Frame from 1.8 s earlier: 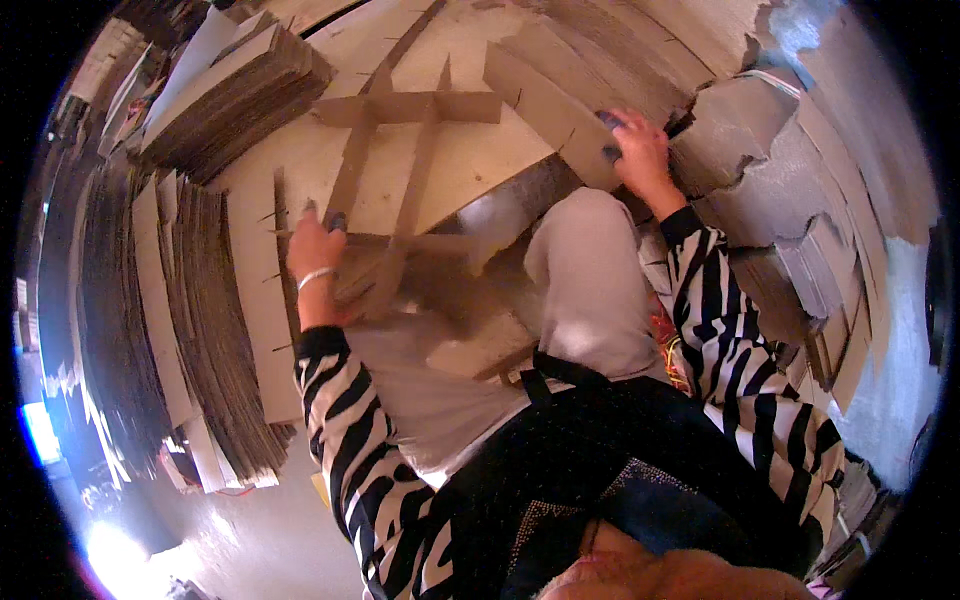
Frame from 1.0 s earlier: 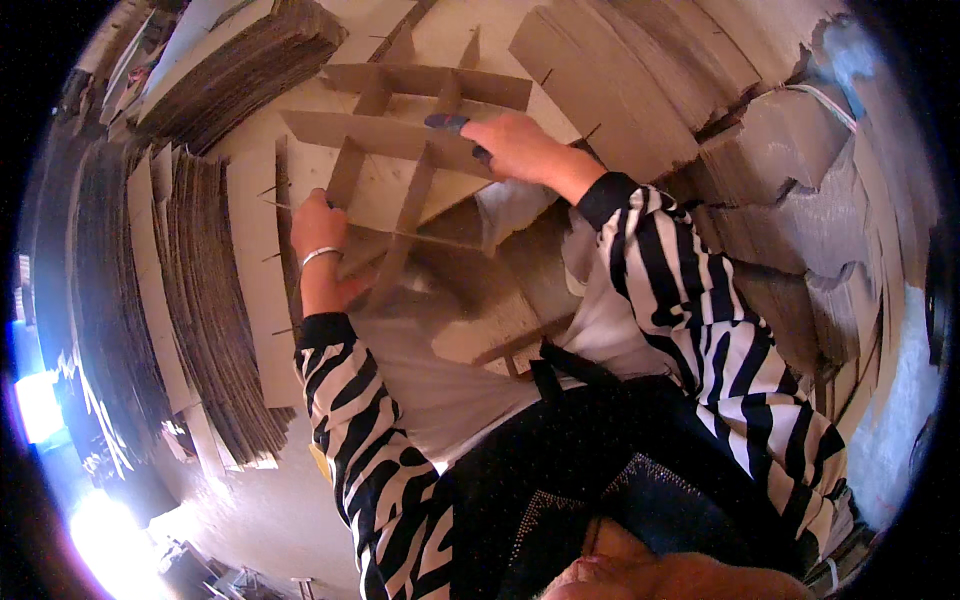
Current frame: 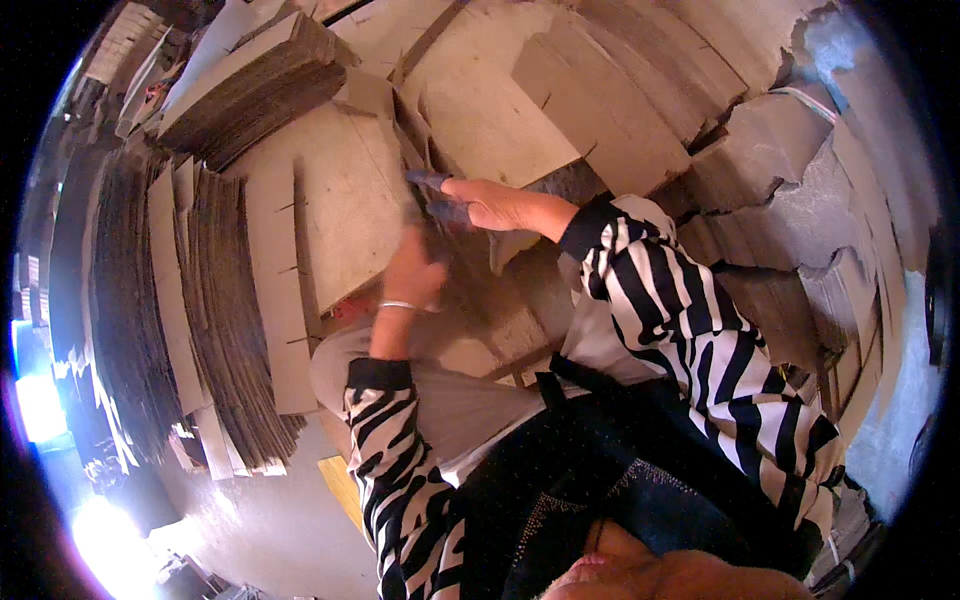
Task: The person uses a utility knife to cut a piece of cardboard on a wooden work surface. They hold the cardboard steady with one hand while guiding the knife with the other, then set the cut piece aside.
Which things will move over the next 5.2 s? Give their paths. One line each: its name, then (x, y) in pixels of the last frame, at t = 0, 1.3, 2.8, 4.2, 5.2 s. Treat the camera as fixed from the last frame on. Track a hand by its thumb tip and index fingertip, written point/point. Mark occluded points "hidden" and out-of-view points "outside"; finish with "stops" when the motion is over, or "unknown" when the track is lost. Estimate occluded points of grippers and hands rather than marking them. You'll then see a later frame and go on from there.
short slotted cardboard strip: (573, 112) (462, 97) (385, 121) (373, 159) (431, 144)
long slotted cardboard strip: hidden hidden (394, 228) (403, 221) (434, 213)
long slotted cardboard strip: hidden hidden hidden (309, 216) (382, 225)
left hand: (435, 257)/(423, 229) (199, 355)/(182, 346) (379, 224)/(387, 217) (321, 235)/(311, 221) (357, 288)/(321, 279)
right hand: (461, 216)/(441, 204) (547, 115)/(543, 96) (466, 151)/(464, 138) (463, 176)/(441, 168) (497, 160)/(478, 148)

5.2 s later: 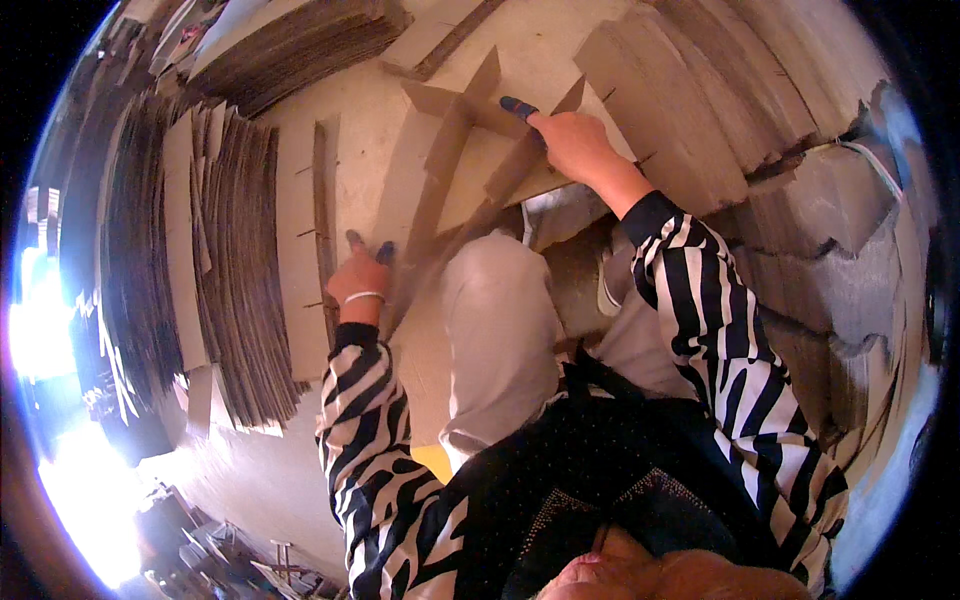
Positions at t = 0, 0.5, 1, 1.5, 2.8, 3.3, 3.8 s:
short slotted cardboard strip: (492, 115) (479, 98) (525, 91) (525, 91) (525, 91) (525, 91) hidden
long slotted cardboard strip: (492, 195) (472, 205) (456, 211) (456, 211) (482, 190) (502, 179) (496, 174)
long slotted cardboard strip: (420, 187) (429, 186) (440, 162) (411, 172) (413, 149) (436, 138) (425, 137)
short slotted cardboard strip: (638, 112) (638, 112) (634, 113) (470, 170) (427, 235) (470, 226) (462, 214)
short slotted cardboard strip: hidden hidden hidden (657, 121) (657, 121) (656, 114) (515, 51)
left hand: (386, 250)/(350, 236) (277, 267)/(263, 253) (368, 259)/(367, 237) (370, 220)/(373, 200) (440, 244)/(442, 230) (401, 157)/(382, 134) (401, 172)/(397, 162)
right hand: (554, 141)/(536, 125) (554, 128)/(542, 111) (696, 174)/(694, 148) (553, 150)/(570, 130) (507, 231)/(493, 222) (703, 169)/(709, 146) (604, 73)/(602, 67)

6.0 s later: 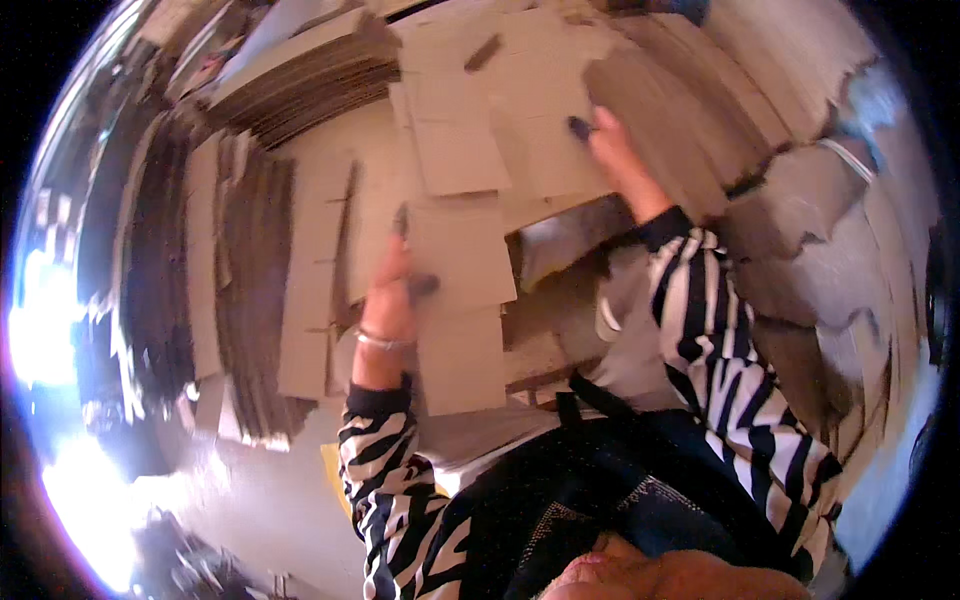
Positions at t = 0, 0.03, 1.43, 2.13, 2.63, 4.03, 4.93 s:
folded cardboard divider: (454, 225) (418, 239) (434, 74) stops
short slotted cardboard strip: (543, 112) (527, 118) (440, 152) (427, 178) (452, 175) (483, 134) (490, 142)
long slotted cardboard strip: hidden hidden (351, 204) (434, 248) (458, 237) (475, 210) (445, 251)
long slotted cardboard strip: hidden hidden hidden hidden (339, 220) (426, 201) (432, 206)
short slotted cardboard strip: hidden hidden (617, 143) (617, 143) (617, 143) (617, 143) (605, 107)
long slotted cardboard strip: hidden hidden hidden hidden hidden (357, 215) (356, 247)
left hand: (415, 250)/(422, 225) (373, 261)/(378, 232) (357, 242)/(354, 227) (428, 224)/(433, 217) (383, 216)/(365, 206) (368, 240)/(345, 215) (383, 306)/(377, 288)
right hand: (575, 122)/(581, 109) (575, 121)/(580, 109) (520, 193)/(511, 185) (503, 200)/(487, 190) (517, 204)/(502, 189) (536, 162)/(525, 151) (637, 133)/(641, 125)

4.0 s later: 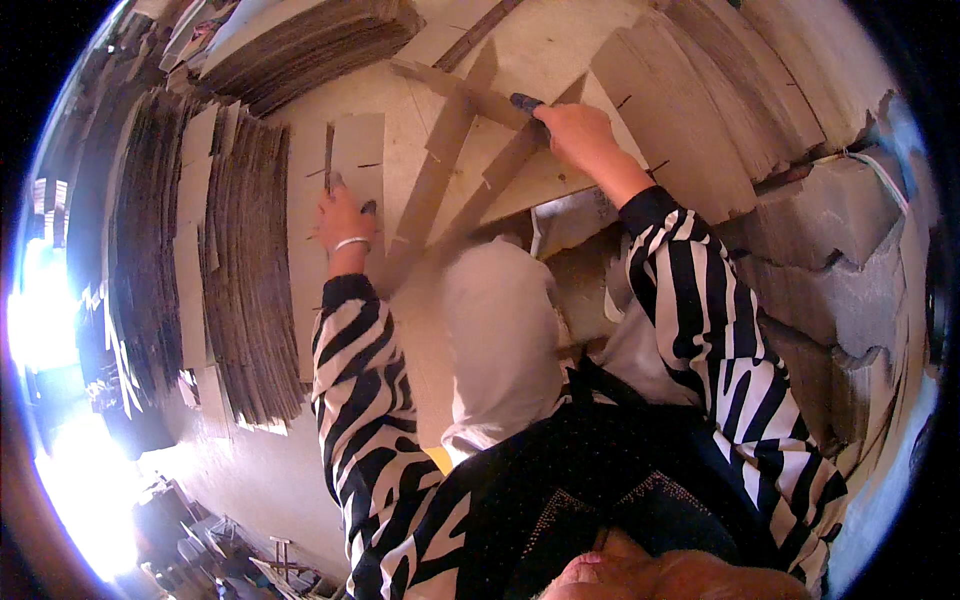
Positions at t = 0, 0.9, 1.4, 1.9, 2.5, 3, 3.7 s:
short slotted cardboard strip: (495, 103) (503, 111) (514, 77) (514, 74) (515, 87) (511, 78) (498, 85)
long slotted cardboard strip: (487, 187) (453, 232) (453, 232) (453, 232) (479, 201) (494, 201) (481, 184)
long slotted cardboard strip: (432, 172) (438, 178) (420, 198) (434, 121) (417, 161) (417, 161) (409, 140)
short slotted cardboard strip: (648, 120) (635, 84) (428, 192) (432, 182) (428, 203) (442, 206) (438, 219)
long slotted cardboard strip: (358, 187) (356, 226) (356, 226) (356, 226) (356, 226) (356, 226) hidden
left hand: (371, 212)/(346, 186) (386, 284)/(380, 264) (398, 223)/(392, 212) (383, 193)/(377, 182) (438, 246)/(439, 239) (458, 257)/(456, 246) (395, 195)/(375, 155)
right hand: (551, 134)/(539, 122) (662, 112)/(667, 103) (506, 172)/(498, 159) (501, 152)/(482, 145) (510, 198)/(484, 188) (522, 201)/(497, 194) (501, 237)/(486, 221)

